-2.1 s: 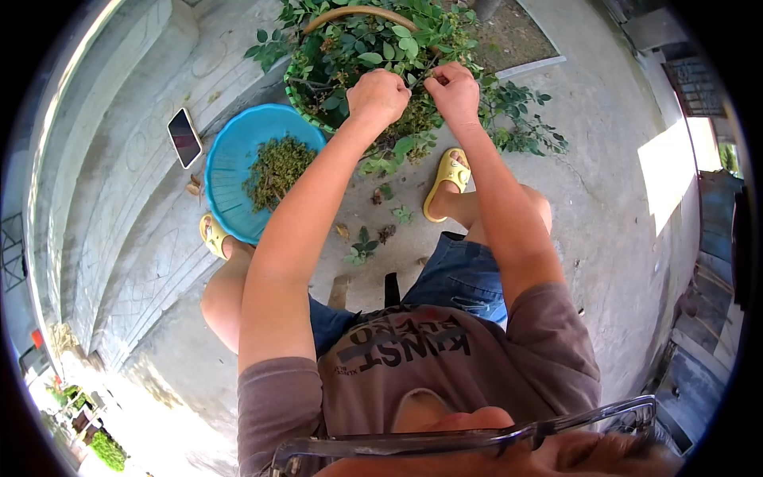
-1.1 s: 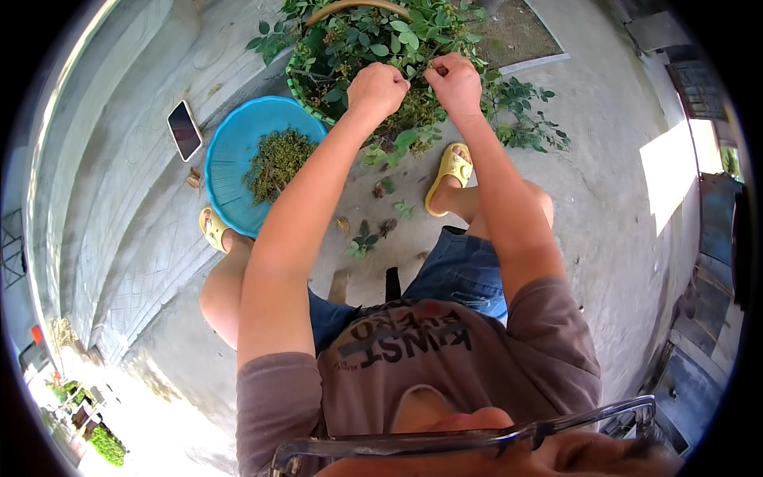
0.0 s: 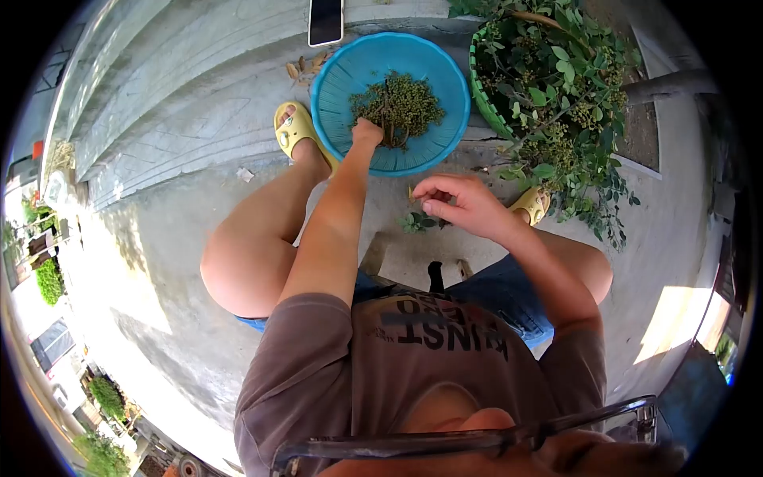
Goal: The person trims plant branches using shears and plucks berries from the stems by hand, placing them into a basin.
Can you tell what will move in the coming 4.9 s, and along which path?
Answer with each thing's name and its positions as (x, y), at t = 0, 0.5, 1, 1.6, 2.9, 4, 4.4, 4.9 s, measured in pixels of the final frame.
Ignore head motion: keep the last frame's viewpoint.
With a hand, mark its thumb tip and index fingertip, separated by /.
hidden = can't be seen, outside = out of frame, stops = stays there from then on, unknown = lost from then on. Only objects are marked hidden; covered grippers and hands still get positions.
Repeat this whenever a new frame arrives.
rusty metal shears: (389, 116) (385, 101) (393, 79) (585, 176) (579, 151) (573, 147) (581, 156) (599, 158)
small green berry cluster: hidden hidden hidden hidden (577, 75) (568, 66) (552, 58) hidden
left hand: (369, 128)/(362, 125) (370, 108)/(369, 108) (373, 121)/(372, 112) (578, 94)/(574, 90) (581, 78)/(577, 77) (572, 73)/(571, 74) (552, 48)/(555, 54) (459, 60)/(459, 47)
right hand: (429, 202)/(423, 193) (422, 142)/(418, 135) (391, 115)/(409, 73) (570, 197)/(572, 156) (591, 144)/(573, 136) (581, 140)/(564, 134) (591, 151)/(569, 141) (608, 150)/(591, 140)

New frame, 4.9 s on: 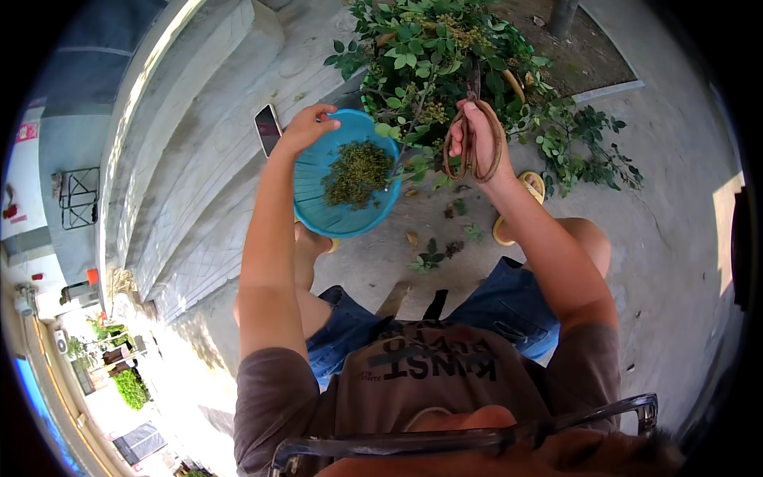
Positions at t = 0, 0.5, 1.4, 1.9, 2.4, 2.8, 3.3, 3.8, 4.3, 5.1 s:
rusty metal shears: (472, 117) (464, 77) (449, 76) (433, 73) (454, 105) (445, 109) (437, 125) (461, 127) (458, 155) (459, 142)
left hand: (338, 123)/(337, 111) (426, 83)/(425, 82) (430, 94)/(425, 90) (393, 72)/(405, 86) (373, 100)/(378, 97) (408, 88)/(419, 80) (404, 87)/(404, 84) (373, 91)/(373, 89) (416, 113)/(423, 110) (423, 128)/(433, 127)
right hand: (468, 103)/(458, 106) (447, 77)/(458, 59) (443, 87)/(455, 63) (404, 87)/(419, 54) (443, 92)/(440, 99) (435, 101)/(432, 112) (429, 111)/(426, 130) (455, 114)/(447, 128) (451, 146)/(448, 164) (449, 133)/(458, 152)

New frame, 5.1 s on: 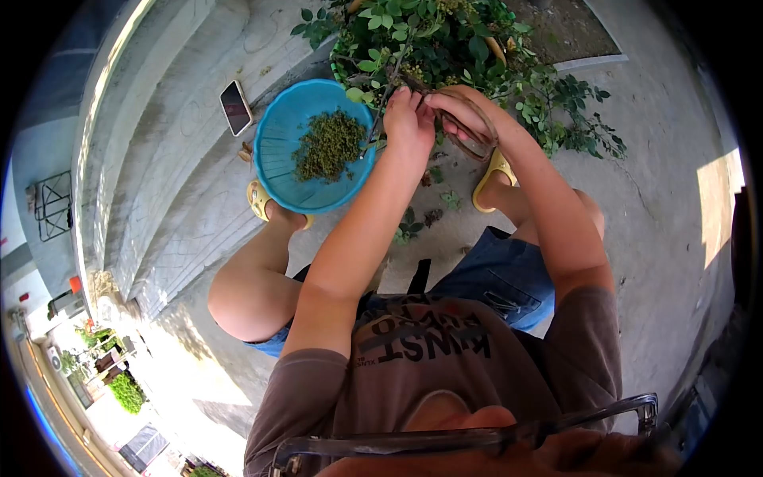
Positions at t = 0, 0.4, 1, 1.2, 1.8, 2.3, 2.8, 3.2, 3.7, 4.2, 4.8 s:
rusty metal shears: (439, 105) (447, 104) (498, 60) (462, 100) (495, 127) (458, 113) (468, 103) (441, 122) (458, 112) (510, 118) (468, 100)
large green berry cluster: hidden hidden (448, 111) (434, 135) (408, 130) (414, 136) (415, 133) (415, 152) (410, 145) (409, 122) (422, 133)
green leaf sprig: hidden hidden hidden hidden hidden hidden hidden hidden (426, 97) (473, 112) (428, 232)
left hand: (398, 92)/(409, 91) (407, 88)/(418, 85) (419, 122)/(419, 120) (415, 137)/(413, 132) (375, 127)/(376, 126) (394, 130)/(392, 127) (392, 125)/(386, 123) (409, 132)/(397, 125) (418, 141)/(390, 105) (389, 127)/(377, 106) (400, 132)/(392, 115)
right hand: (428, 95)/(438, 116) (433, 96)/(441, 110) (470, 78)/(472, 46) (437, 134)/(434, 84) (486, 174)/(468, 124) (424, 150)/(429, 94) (429, 131)/(440, 85) (418, 145)/(422, 103) (426, 133)/(438, 89) (484, 162)/(472, 96) (430, 128)/(437, 83)

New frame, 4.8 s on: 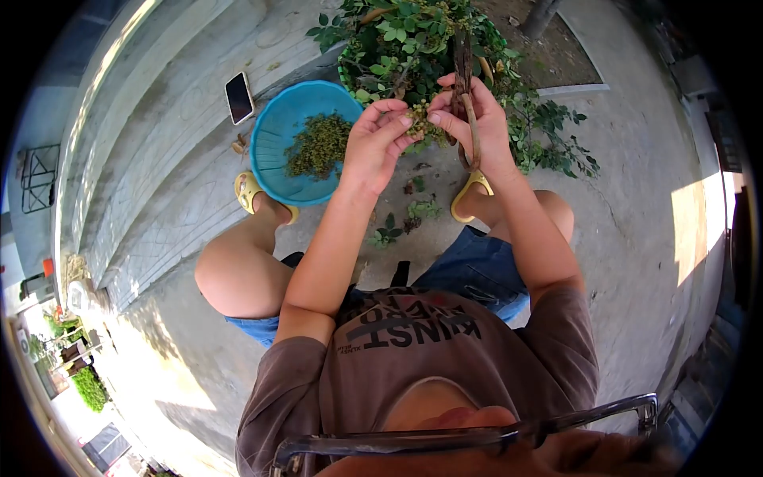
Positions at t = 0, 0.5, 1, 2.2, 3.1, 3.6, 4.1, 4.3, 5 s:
rusty metal shears: (464, 95) (463, 95) (453, 100) (452, 95) (454, 97) (460, 98) (473, 84) (479, 83) (431, 127)
large green berry cluster: (422, 122) (427, 128) (421, 122) (420, 112) (426, 111) (424, 114) (322, 128) hidden hidden
left hand: (405, 118)/(399, 105) (413, 125)/(415, 117) (409, 116)/(408, 107) (410, 120)/(402, 105) (405, 114)/(406, 102) (403, 116)/(405, 108) (326, 120)/(324, 119) (338, 112)/(335, 110) (372, 103)/(372, 92)
right hand: (432, 114)/(441, 81) (433, 112)/(441, 84) (424, 121)/(432, 89) (431, 115)/(432, 90) (431, 117)/(432, 89) (437, 112)/(438, 87) (455, 83)/(454, 76) (467, 77)/(459, 74) (421, 122)/(420, 136)

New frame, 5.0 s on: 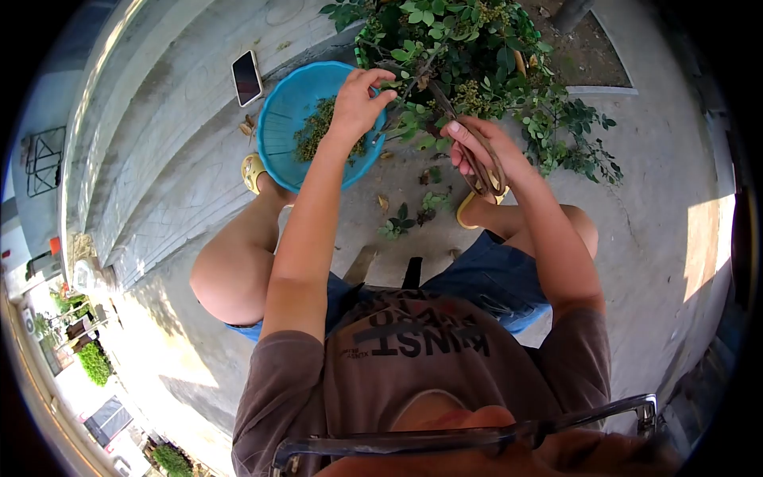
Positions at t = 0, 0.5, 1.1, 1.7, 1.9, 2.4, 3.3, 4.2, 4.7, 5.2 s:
rusty metal shears: (459, 129) (435, 128) (434, 121) (440, 123) (438, 121) (440, 120) (507, 110) (490, 47) (474, 36) (469, 33)
left hand: (392, 93)/(393, 80) (395, 93)/(393, 85) (383, 73)/(378, 63) (401, 96)/(406, 85) (404, 95)/(406, 87) (403, 93)/(401, 89) (335, 97)/(333, 94) outside outside outside
right hand: (449, 122)/(445, 136) (438, 119)/(428, 141) (432, 120)/(432, 137) (436, 120)/(435, 139) (436, 121)/(435, 137) (438, 117)/(436, 136) (493, 109)/(496, 116) (492, 33)/(466, 48) (486, 18)/(456, 33) (478, 14)/(449, 32)

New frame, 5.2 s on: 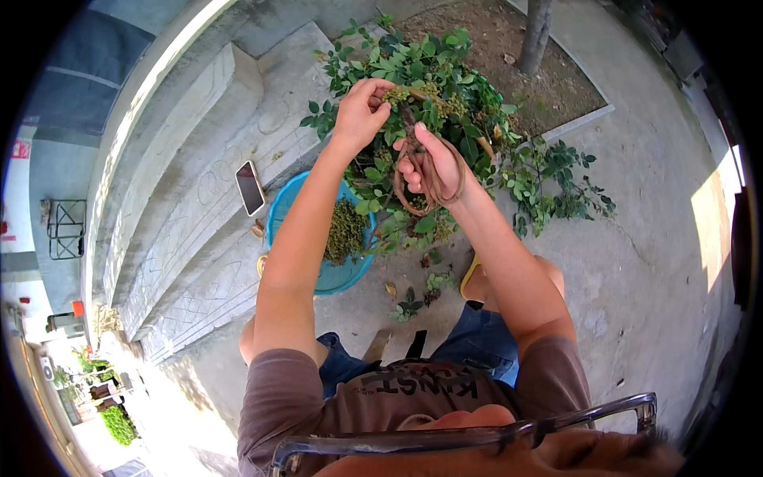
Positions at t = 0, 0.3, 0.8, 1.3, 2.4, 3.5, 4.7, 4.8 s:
rusty metal shears: (416, 145) (415, 144) (446, 132) (438, 162) (453, 164) (426, 185) (422, 188) (418, 189)
green berry cluster with leaves: (398, 95) (400, 102) (365, 110) (390, 173) (371, 196) (388, 213) (394, 218) (392, 218)
left hand: (388, 105)/(390, 86) (392, 111)/(395, 93) (357, 120)/(353, 98) (381, 177)/(378, 157) (375, 189)/(357, 174) (394, 217)/(391, 191) (389, 210)/(389, 207) (383, 210)/(384, 207)
right hand: (420, 124)/(399, 149) (416, 125)/(399, 149) (424, 134)/(424, 127) (409, 187)/(418, 147) (428, 185)/(429, 150) (413, 213)/(404, 180) (407, 216)/(401, 186) (407, 216)/(401, 186)

